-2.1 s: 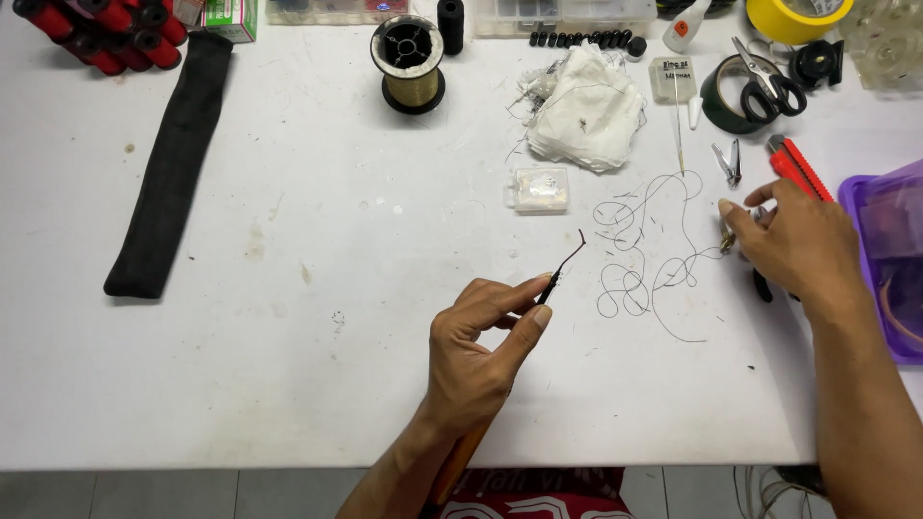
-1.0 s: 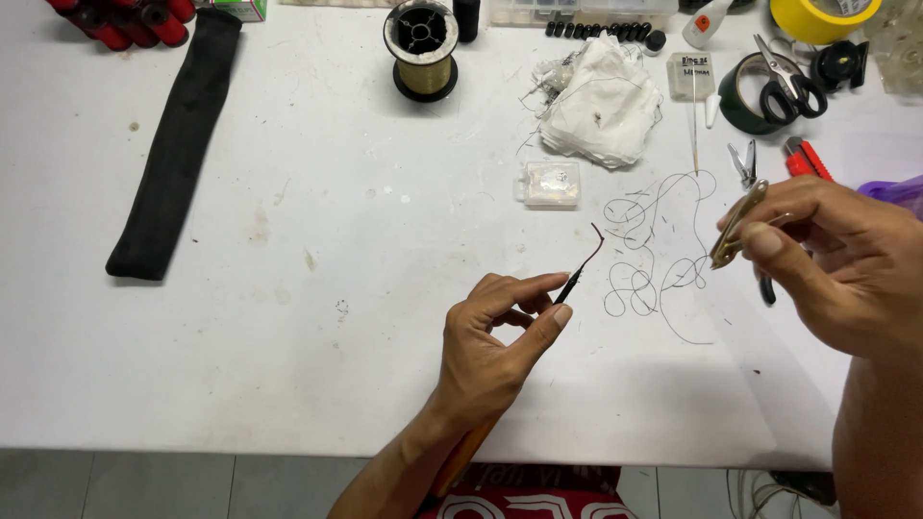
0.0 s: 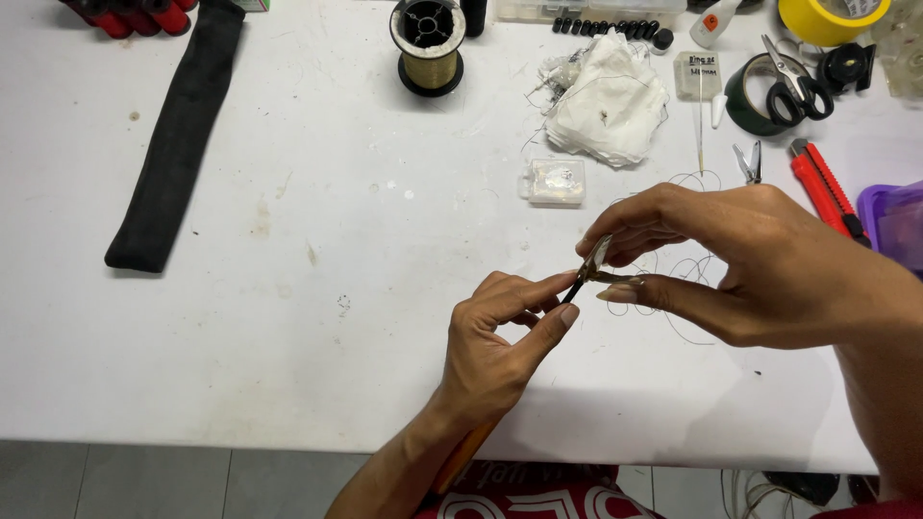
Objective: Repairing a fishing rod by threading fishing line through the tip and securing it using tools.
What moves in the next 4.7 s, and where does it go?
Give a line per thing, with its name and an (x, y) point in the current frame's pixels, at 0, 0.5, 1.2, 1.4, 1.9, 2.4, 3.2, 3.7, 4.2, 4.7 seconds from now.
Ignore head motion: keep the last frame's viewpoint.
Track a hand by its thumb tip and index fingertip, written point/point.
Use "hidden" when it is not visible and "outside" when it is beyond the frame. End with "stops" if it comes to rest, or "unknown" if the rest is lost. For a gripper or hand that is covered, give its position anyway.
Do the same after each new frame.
right hand: (620, 300)/(593, 242) (621, 303)/(592, 244) (626, 300)/(596, 248) (628, 298)/(598, 250) (628, 301)/(597, 251) (631, 298)/(601, 258) (636, 302)/(601, 251) (636, 300)/(603, 255) (633, 305)/(604, 250) (636, 304)/(606, 259)

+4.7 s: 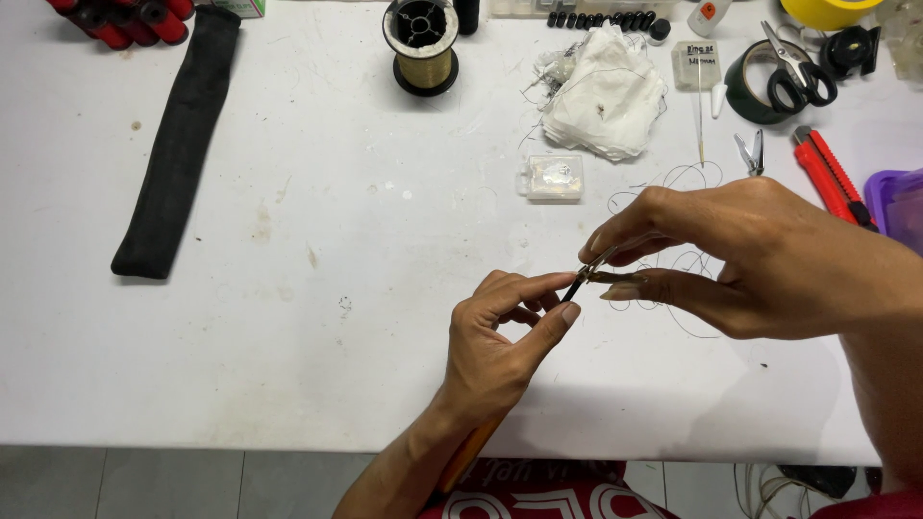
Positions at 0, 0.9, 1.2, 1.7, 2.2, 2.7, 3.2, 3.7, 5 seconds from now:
orange and black fishing rod: (480, 434) (481, 433) (481, 433) (481, 434) (481, 433) (483, 432) (487, 433) (495, 412) (503, 402)
gold nail clipper: (600, 271) (604, 269) (603, 271) (602, 272) (619, 234) (737, 264) (749, 263) stops
left hand: (572, 310)/(574, 277) (572, 310)/(574, 275) (571, 309)/(574, 274) (571, 310)/(575, 274) (570, 308)/(563, 261) (569, 308)/(567, 265) (572, 306)/(567, 256) (564, 299)/(561, 261) (567, 304)/(566, 291)
right hand: (629, 298)/(597, 255) (634, 300)/(605, 242) (630, 303)/(599, 247) (637, 299)/(606, 256) (638, 283)/(634, 218) (718, 253)/(738, 264) (649, 285)/(645, 243) (615, 302)/(583, 285) (656, 302)/(650, 305)

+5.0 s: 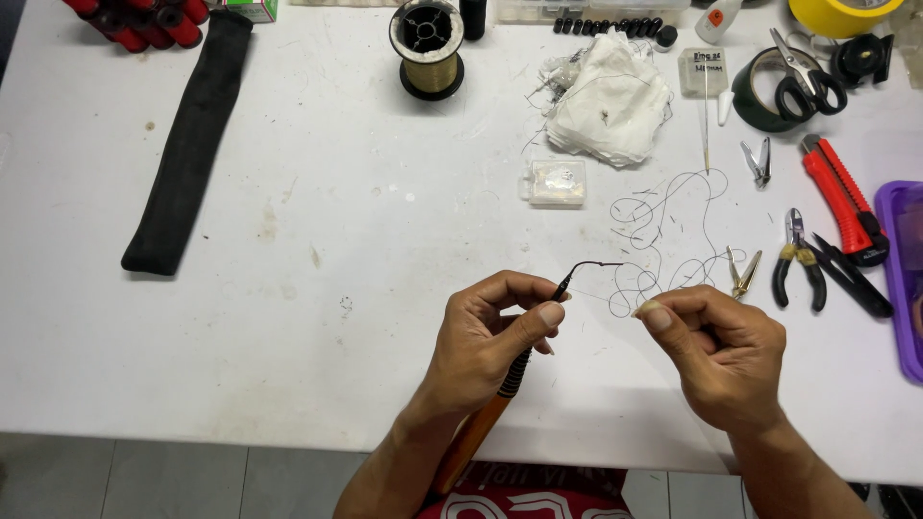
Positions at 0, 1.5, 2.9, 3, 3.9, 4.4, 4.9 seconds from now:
left hand: (560, 312)/(560, 299) (557, 306)/(577, 310) (558, 310)/(567, 302) (559, 310)/(569, 301) (562, 315)/(579, 314) (563, 310)/(583, 325) (560, 312)/(570, 309)

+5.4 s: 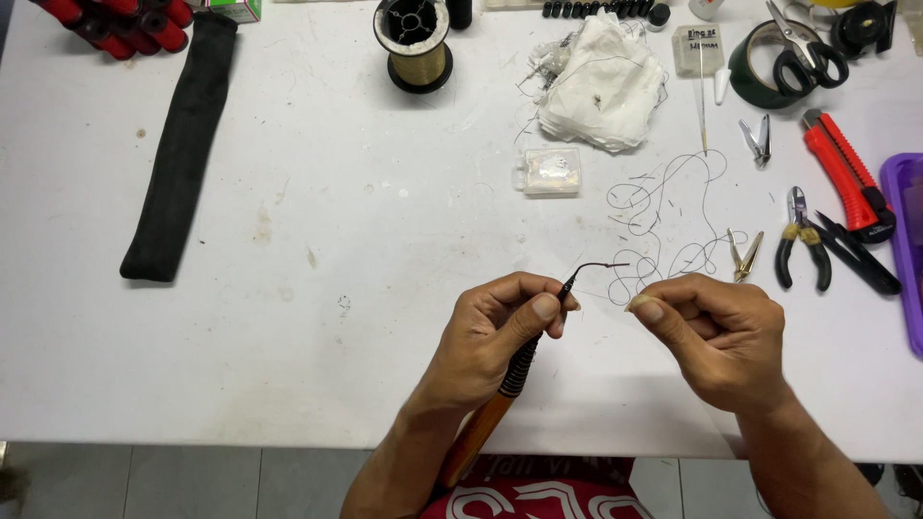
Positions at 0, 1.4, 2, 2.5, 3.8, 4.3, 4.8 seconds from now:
left hand: (552, 301)/(571, 300) (564, 319)/(570, 293) (560, 306)/(574, 311) (564, 313)/(584, 311) (566, 315)/(567, 309) (559, 305)/(576, 310) (568, 313)/(581, 315)

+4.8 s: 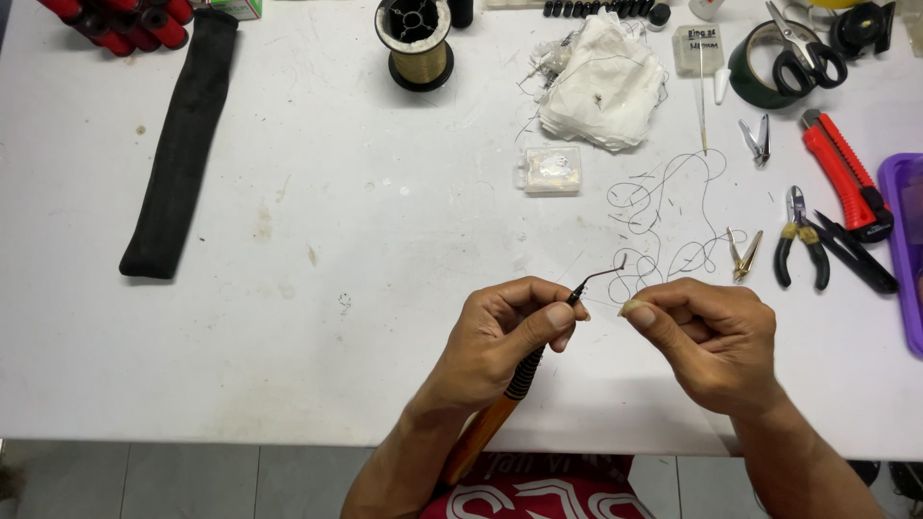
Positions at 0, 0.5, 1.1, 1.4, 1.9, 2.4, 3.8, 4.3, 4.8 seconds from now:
orange and black fishing rod: (502, 408) (504, 408) (504, 409) (503, 408) (502, 409) (503, 410) (495, 422) (492, 422) (483, 415)
left hand: (569, 311)/(583, 313) (568, 303)/(592, 327) (573, 314)/(592, 325) (573, 311)/(586, 316) (574, 313)/(583, 311) (571, 308)/(594, 329) (592, 312)/(587, 313) (589, 310)/(586, 314) (568, 303)/(565, 305)
right hand: (636, 310)/(633, 316) (633, 312)/(631, 318) (631, 314)/(630, 321) (635, 323)/(634, 331) (638, 326)/(638, 337) (633, 315)/(631, 323) (627, 317)/(624, 322) (625, 316)/(622, 323) (675, 192)/(658, 179)

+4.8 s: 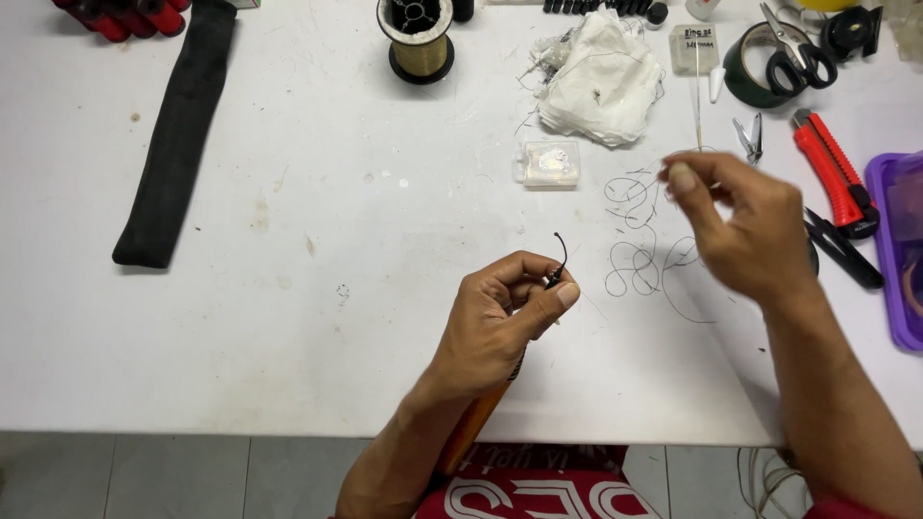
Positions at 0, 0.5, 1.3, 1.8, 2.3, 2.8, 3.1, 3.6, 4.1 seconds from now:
long thin needle tool: (698, 97) (700, 85) (610, 188) (610, 189) (637, 201) (637, 321) stops
left hand: (573, 291)/(569, 294) (555, 282)/(550, 286) (557, 285)/(561, 278) (559, 287)/(563, 279) (563, 287)/(562, 287) stops
right hand: (676, 184)/(658, 172) (701, 101)/(709, 107) (618, 193)/(623, 199) (618, 189)/(623, 197) (645, 208)/(649, 218) (661, 322)/(678, 324) stops

